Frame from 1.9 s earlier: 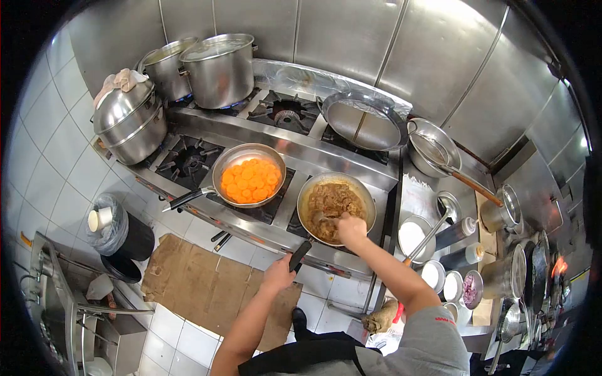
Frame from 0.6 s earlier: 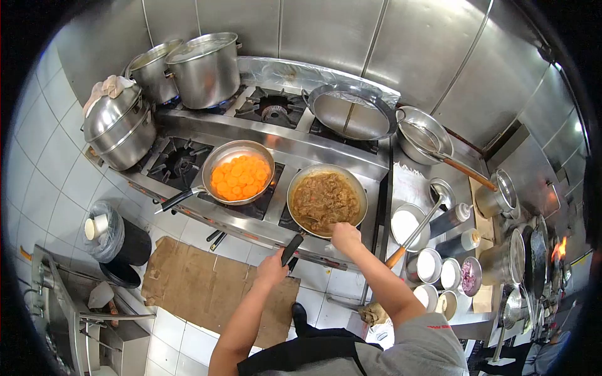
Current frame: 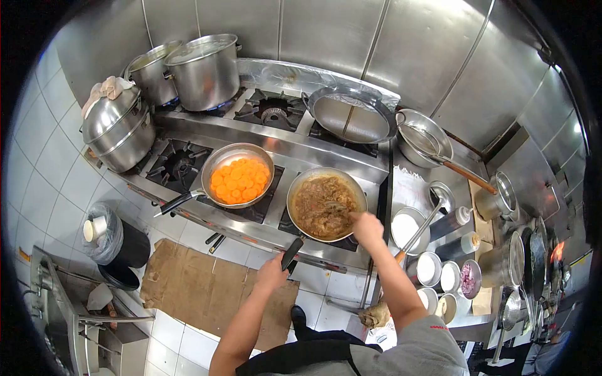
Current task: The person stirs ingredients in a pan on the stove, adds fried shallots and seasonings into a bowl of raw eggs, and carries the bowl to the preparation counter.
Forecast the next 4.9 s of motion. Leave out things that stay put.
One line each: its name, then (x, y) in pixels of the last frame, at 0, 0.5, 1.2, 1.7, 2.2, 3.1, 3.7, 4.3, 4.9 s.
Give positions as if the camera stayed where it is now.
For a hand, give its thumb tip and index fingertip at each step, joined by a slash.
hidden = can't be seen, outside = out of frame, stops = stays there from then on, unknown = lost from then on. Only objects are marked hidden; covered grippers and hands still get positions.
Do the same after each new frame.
metal spoon: (345, 212) (357, 220) (359, 232) hidden hidden hidden hidden (356, 221) (344, 215)
left hand: (286, 273)/(282, 254) (282, 270)/(281, 253) (247, 279)/(238, 270) outside outside outside (197, 372)/(197, 364) (274, 268)/(272, 267) (287, 267)/(280, 274)
right hand: (358, 222)/(352, 217) (363, 225)/(362, 223) (306, 303)/(307, 302) (297, 270)/(298, 267) (253, 361)/(256, 361) outside (290, 316)/(292, 310) (362, 221)/(370, 217) (355, 223)/(357, 224)

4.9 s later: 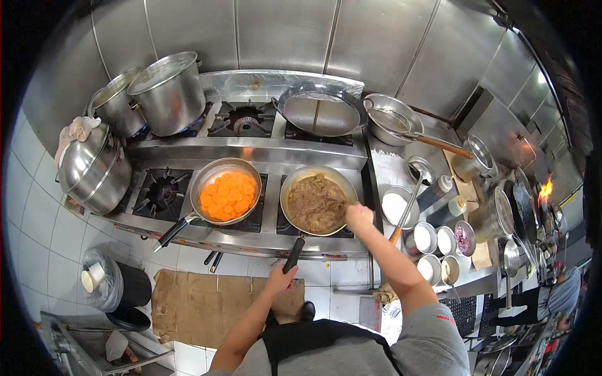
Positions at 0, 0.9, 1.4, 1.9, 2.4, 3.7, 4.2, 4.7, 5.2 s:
metal spoon: (339, 207) (343, 223) (357, 231) (367, 291) (372, 331) hidden (343, 228) (441, 232) (446, 244)
left hand: (298, 267)/(293, 276) (306, 267)/(301, 274) (289, 267)/(295, 275) (264, 311)/(262, 313) (300, 306)/(298, 306) (271, 309)/(268, 314) (264, 350)/(262, 354) (267, 337)/(265, 340) (267, 336)/(263, 339)
right hand: (350, 211)/(352, 213) (352, 229)/(353, 229) (359, 242)/(365, 232) (396, 289)/(396, 288) (362, 337)/(363, 331) (434, 257)/(437, 253) (344, 235)/(342, 233) (439, 239)/(435, 233) (446, 257)/(442, 253)

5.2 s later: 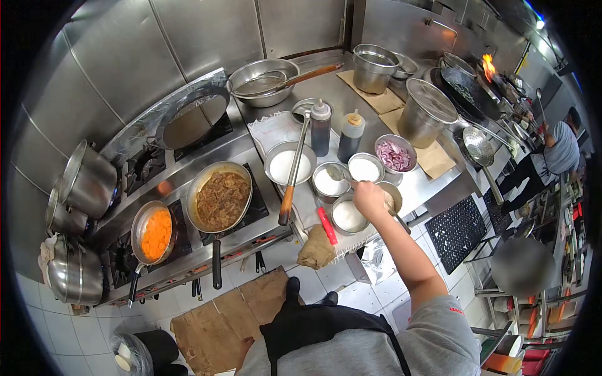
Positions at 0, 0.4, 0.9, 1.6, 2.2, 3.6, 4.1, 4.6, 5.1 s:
metal spoon: (344, 178) (343, 181) (347, 183) (348, 180) (347, 183) (380, 174) (358, 161) (232, 210) (223, 199)
left hand: (252, 337)/(253, 340) (253, 339)/(254, 342) (254, 335)/(254, 338) (256, 336)/(256, 338) (256, 333)/(255, 335) (256, 329)/(254, 330) (242, 321)/(247, 323) (214, 267)/(217, 267) (221, 267)/(222, 268)
right hand: (359, 190)/(354, 187) (357, 191)/(351, 187) (361, 193)/(356, 189) (363, 200)/(357, 188) (369, 214)/(360, 196) (395, 187)/(389, 181) (377, 175)/(371, 169) (239, 205)/(242, 203) (230, 206)/(231, 205)

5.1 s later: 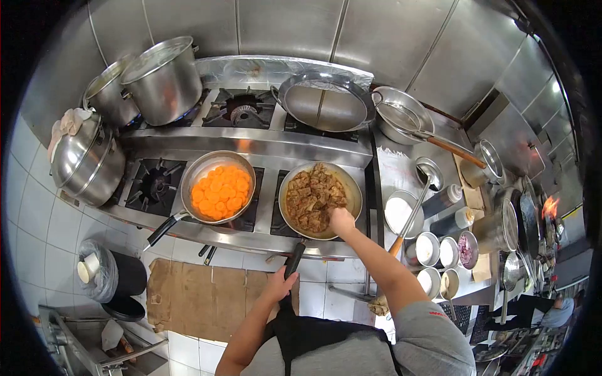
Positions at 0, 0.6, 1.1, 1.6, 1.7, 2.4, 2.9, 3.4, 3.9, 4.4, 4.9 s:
metal spoon: (329, 208) (337, 199) (329, 206) (322, 214) (323, 206) (331, 200) (320, 203) (321, 192) (346, 188) (350, 225) (320, 229)
left hand: (297, 274)/(292, 274) (298, 276)/(294, 276) (298, 275)/(293, 275) (297, 275)/(294, 275) (297, 275)/(294, 275) (290, 272)/(285, 271) (289, 271)/(283, 270) (288, 270)/(282, 269) (284, 264)/(279, 258) (285, 270)/(281, 271) (285, 270)/(279, 267)
right hand: (333, 219)/(333, 218) (338, 213)/(337, 211) (333, 214)/(332, 212) (333, 218)/(331, 216) (334, 212)/(332, 211) (344, 208)/(342, 205) (338, 216)/(335, 212) (337, 199)/(338, 197) (353, 193)/(353, 192) (364, 233)/(362, 232) (332, 238)/(331, 237)

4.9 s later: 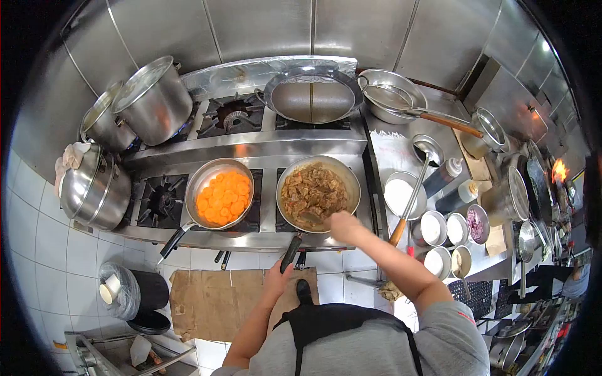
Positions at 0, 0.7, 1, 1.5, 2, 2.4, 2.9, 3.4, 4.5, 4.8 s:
metal spoon: (319, 221) (304, 198) (306, 179) (341, 181) (337, 212) (327, 213) (326, 204) (339, 206) (325, 229) (325, 229)
red utility lighter: (410, 252) (410, 252) (410, 252) (410, 252) (410, 252) (410, 252) (410, 252) (410, 252) (410, 252) (441, 270)
left hand: (291, 265)/(285, 263) (286, 259)/(280, 256) (286, 258)/(280, 255) (278, 259)/(273, 256) (252, 310)/(250, 311) (252, 314)/(249, 317) (280, 258)/(275, 254) (293, 261)/(289, 259) (259, 306)/(260, 309) (272, 308)/(272, 307)
right hand: (331, 228)/(331, 228) (314, 208)/(315, 207) (318, 187)/(319, 187) (350, 188)/(350, 188) (351, 218)/(352, 218) (340, 222)/(339, 221) (338, 211)/(336, 211) (346, 224)/(346, 223) (401, 284)/(405, 288) (411, 269)/(416, 264)

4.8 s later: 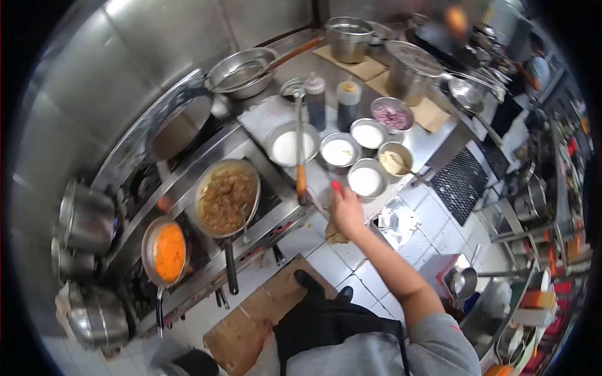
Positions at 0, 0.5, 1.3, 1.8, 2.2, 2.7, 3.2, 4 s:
red utility lighter: (336, 186) (331, 231) (323, 296) (288, 250) (267, 233) (275, 236) (302, 255) (306, 257)
left hand: (270, 313)/(272, 313) (283, 292)/(283, 288) (307, 280)/(318, 280) (256, 248)/(261, 246) (255, 250)/(260, 248) (259, 253)/(262, 251) (254, 249)/(256, 247) (253, 249)/(255, 247)
right hand: (338, 202)/(340, 193) (331, 189)/(333, 188) (327, 299)/(322, 290) (290, 254)/(285, 243) (267, 228)/(269, 226) (276, 234)/(273, 229) (303, 260)/(300, 251) (307, 262)/(304, 253)

